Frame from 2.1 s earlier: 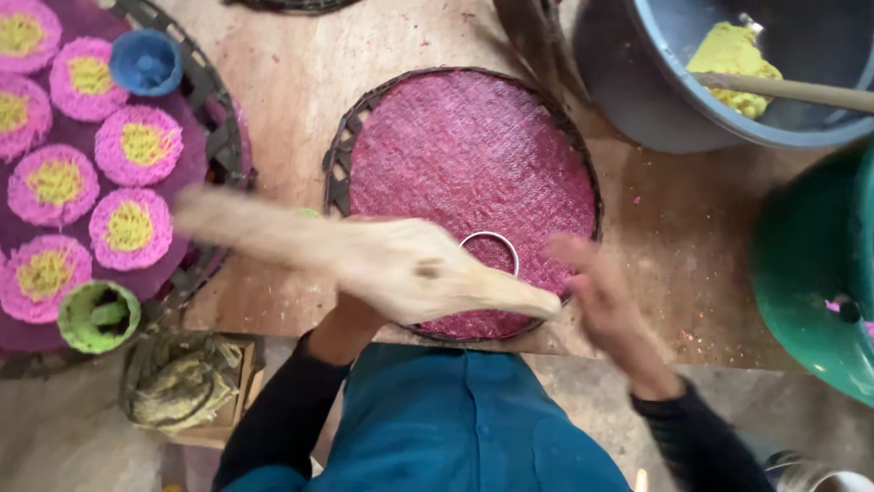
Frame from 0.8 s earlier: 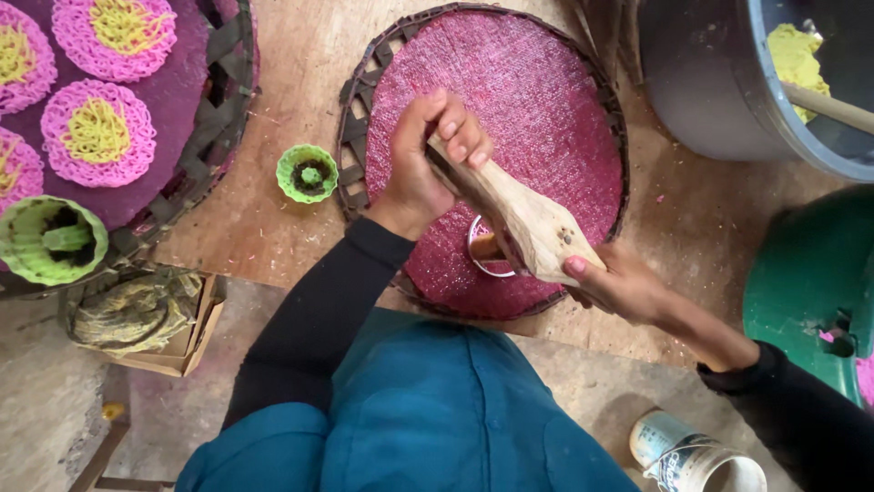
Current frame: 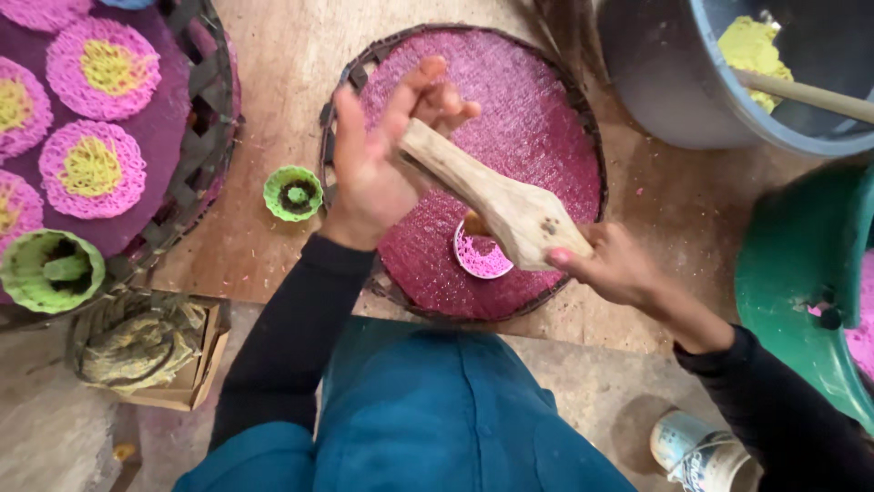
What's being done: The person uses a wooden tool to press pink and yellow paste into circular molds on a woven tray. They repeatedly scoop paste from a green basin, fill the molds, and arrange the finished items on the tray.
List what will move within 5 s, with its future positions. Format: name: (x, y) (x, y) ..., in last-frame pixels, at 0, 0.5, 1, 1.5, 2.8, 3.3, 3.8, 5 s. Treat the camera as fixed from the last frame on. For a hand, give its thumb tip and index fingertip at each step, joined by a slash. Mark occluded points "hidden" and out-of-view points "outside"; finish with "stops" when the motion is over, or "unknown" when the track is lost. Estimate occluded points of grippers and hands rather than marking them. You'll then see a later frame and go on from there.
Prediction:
wooden press plunger with white rod: (519, 219) (527, 230) (797, 375) outside hidden outside outside outside
wooden press barrel with brass nozzle: (478, 219) (436, 180) (592, 305) outside hidden outside outside (780, 15)
wooden spatula for pink paste: hidden (850, 386) (850, 386) (850, 386) (856, 385) outside outside outside
left hand: (345, 109)/(435, 96) (590, 262)/(590, 205) (589, 334)/(588, 292) (842, 375)/outside unknown
right hand: (550, 255)/(563, 258) (612, 267)/(669, 208) (760, 326)/(819, 332) outside outside outside outside outside

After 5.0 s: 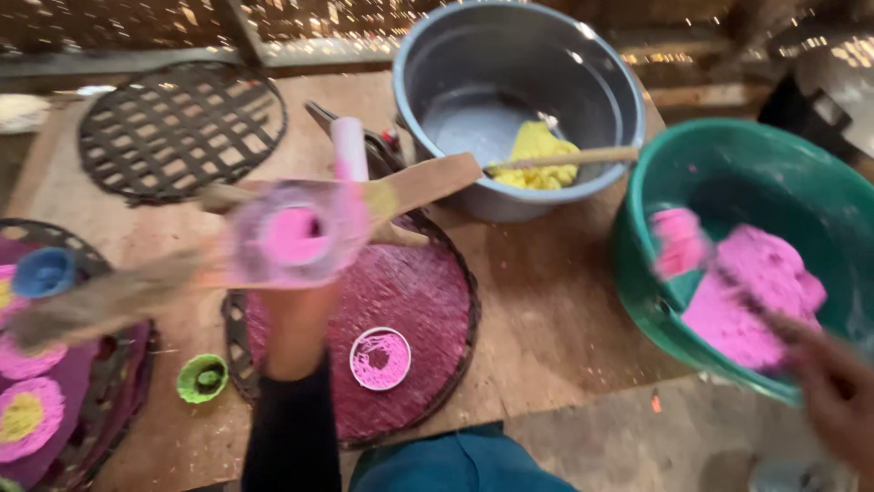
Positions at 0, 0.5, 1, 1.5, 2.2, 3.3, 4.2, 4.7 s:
wooden press plunger with white rod: (352, 171) (461, 357) (480, 329) (380, 375) (368, 320) (365, 339) (274, 328) (260, 320)
wooden press barrel with brass nozzle: (294, 235) (314, 280) (346, 364) (341, 411) (337, 354) (343, 369) (238, 381) (236, 376)
white ring mold: (380, 358) (380, 358) (380, 358) (380, 358) (380, 358) (380, 358) (394, 379) (387, 373)
wooden spatula for pink paste: (772, 314) (746, 367) stops
left hand: (240, 222)/(253, 188) (352, 320)/(369, 289) (377, 380)/(358, 352) (366, 445)/(352, 425) (167, 278)/(243, 237) (204, 293)/(252, 271) (292, 371)/(256, 328) (296, 365)/(262, 323)
right hand: (790, 367)/(778, 346) (511, 335)/(448, 335) (492, 366)/(484, 276) (365, 476)/(392, 343) (466, 356)/(455, 370) (434, 360)/(460, 383) (378, 371)/(361, 351) (369, 408)/(353, 346)

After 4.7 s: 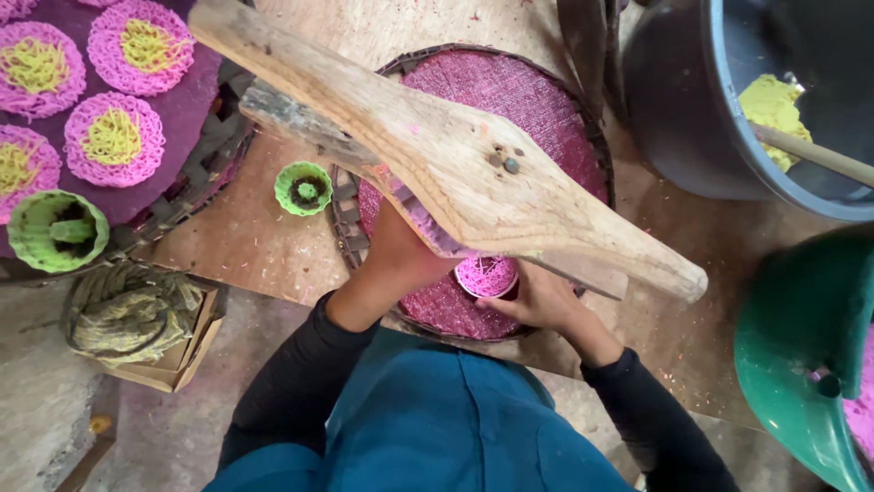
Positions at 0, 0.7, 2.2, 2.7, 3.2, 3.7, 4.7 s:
wooden press plunger with white rod: (471, 171) (430, 156) (745, 305) (566, 303) (513, 312) (528, 308) (540, 263)
wooden press barrel with brass nozzle: (417, 219) (402, 219) (687, 292) (504, 308) (476, 325) (494, 328) (500, 305)
white ring mold: (486, 271) (538, 269) (474, 291) stops
left hand: (489, 244)/(468, 175) (462, 239)/(438, 168) (513, 371)/(531, 355) (355, 305)/(445, 188) (355, 251)/(381, 270) (379, 229)/(395, 255) (517, 354)/(511, 273)
right hand: (482, 304)/(495, 237) (531, 289)/(542, 251) (681, 393)/(668, 345) (610, 399)/(579, 327) (566, 337)/(562, 307) (572, 338)/(601, 341) (596, 329)/(575, 310)

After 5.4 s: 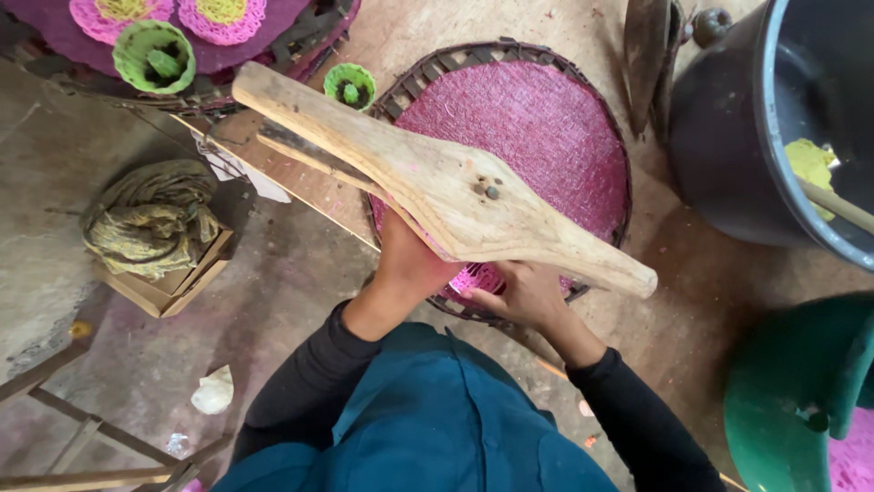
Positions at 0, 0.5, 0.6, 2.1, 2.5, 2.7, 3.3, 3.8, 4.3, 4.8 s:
wooden press plunger with white rod: (457, 198) (459, 189) (457, 188) outside outside outside outside outside outside outside
wooden press barrel with brass nozzle: (403, 219) (412, 215) (410, 213) (666, 359) outside outside outside outside outside outside
white ring mold: (477, 275) (475, 268) (477, 267) hidden hidden hidden hidden (796, 325) stops
left hand: (484, 232)/(469, 180) (487, 231)/(473, 174) (485, 229)/(472, 178) (649, 376)/(643, 339) outside outside outside outside outside outside
right hand: (466, 293)/(478, 244) (469, 299)/(487, 235) (478, 301)/(495, 238) outside outside outside outside outside outside outside

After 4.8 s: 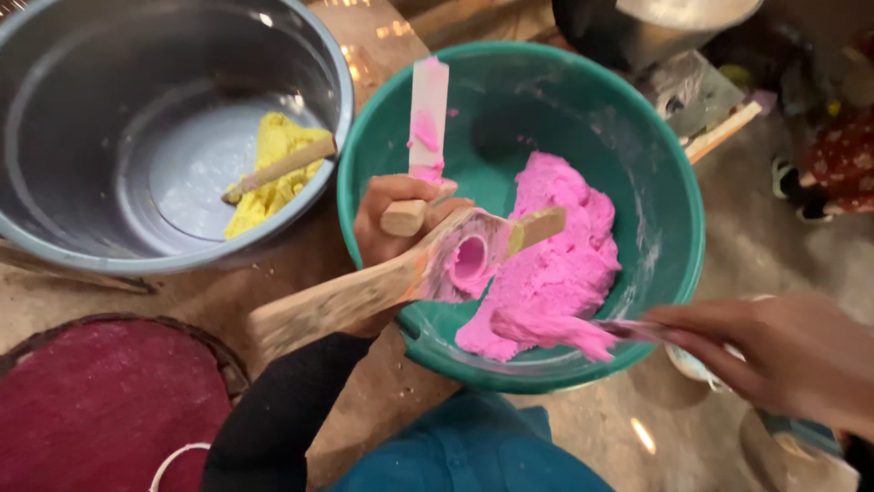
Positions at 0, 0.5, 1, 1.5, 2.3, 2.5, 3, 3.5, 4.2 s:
wooden press plunger with white rod: (423, 178) (479, 136) (488, 96) (463, 120) (422, 423) outside outside outside (196, 356)
wooden press barrel with brass nozzle: (462, 257) (545, 208) (541, 158) (544, 186) (187, 357) (111, 443) outside outside (156, 375)
wooden spatula for pink paste: (642, 331) (662, 265) (632, 245) (585, 240) (597, 231) stops
round woven tray with magenta liner: (109, 430) (109, 430) (109, 430) (109, 430) (109, 430) (109, 430) (109, 430) (109, 430) outside
left hand: (475, 221)/(462, 212) (555, 185)/(532, 168) (561, 135)/(558, 133) (570, 150)/(546, 135) (375, 242)/(326, 222) (169, 364)/(139, 337) outside outside outside
right hand: (672, 341)/(646, 315) (625, 251)/(599, 212) (710, 279)/(712, 251) (629, 281)/(622, 256) (524, 343)/(509, 285) (426, 437)/(371, 381) outside outside (243, 429)/(227, 391)

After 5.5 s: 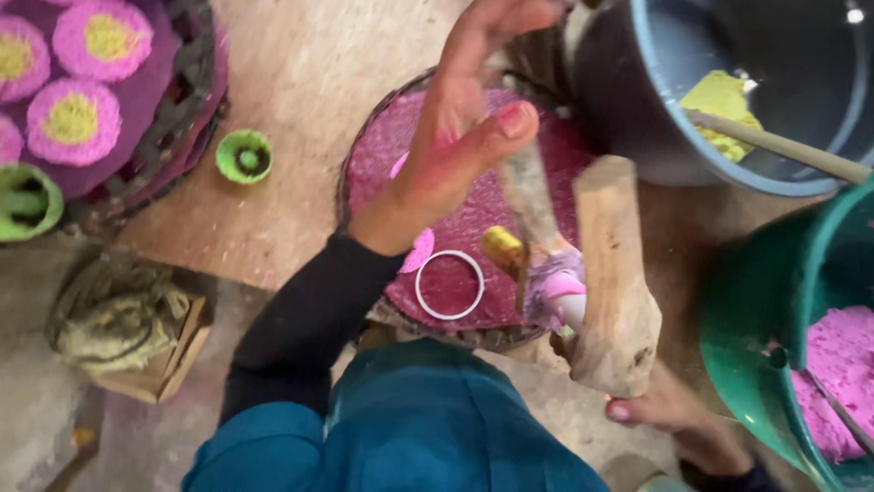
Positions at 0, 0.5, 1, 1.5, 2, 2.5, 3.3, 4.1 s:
wooden press plunger with white rod: (615, 301) (537, 292) (496, 290) (508, 286) (472, 286) (530, 256) (403, 215) (584, 286)
wooden press barrel with brass nozzle: (549, 280) (477, 312) (451, 305) (471, 305) (438, 307) (476, 269) (371, 270) (539, 296)
white ring mold: (449, 284) (449, 284) (449, 284) (449, 284) (449, 284) (449, 284) (504, 287) (493, 293)
left hand: (504, 130)/(499, 22) (318, 235)/(414, 158) (342, 211)/(364, 184) (373, 189)/(386, 175) (319, 168)/(349, 166) (491, 308)/(492, 230) (448, 281)/(414, 209) (444, 152)/(493, 182)
right hand: (625, 413)/(588, 342) (630, 343)/(583, 315) (560, 338)/(554, 325) (564, 337)/(580, 338) (524, 340)/(547, 346) (596, 339)/(553, 326) (497, 317)/(497, 269) (638, 336)/(586, 336)

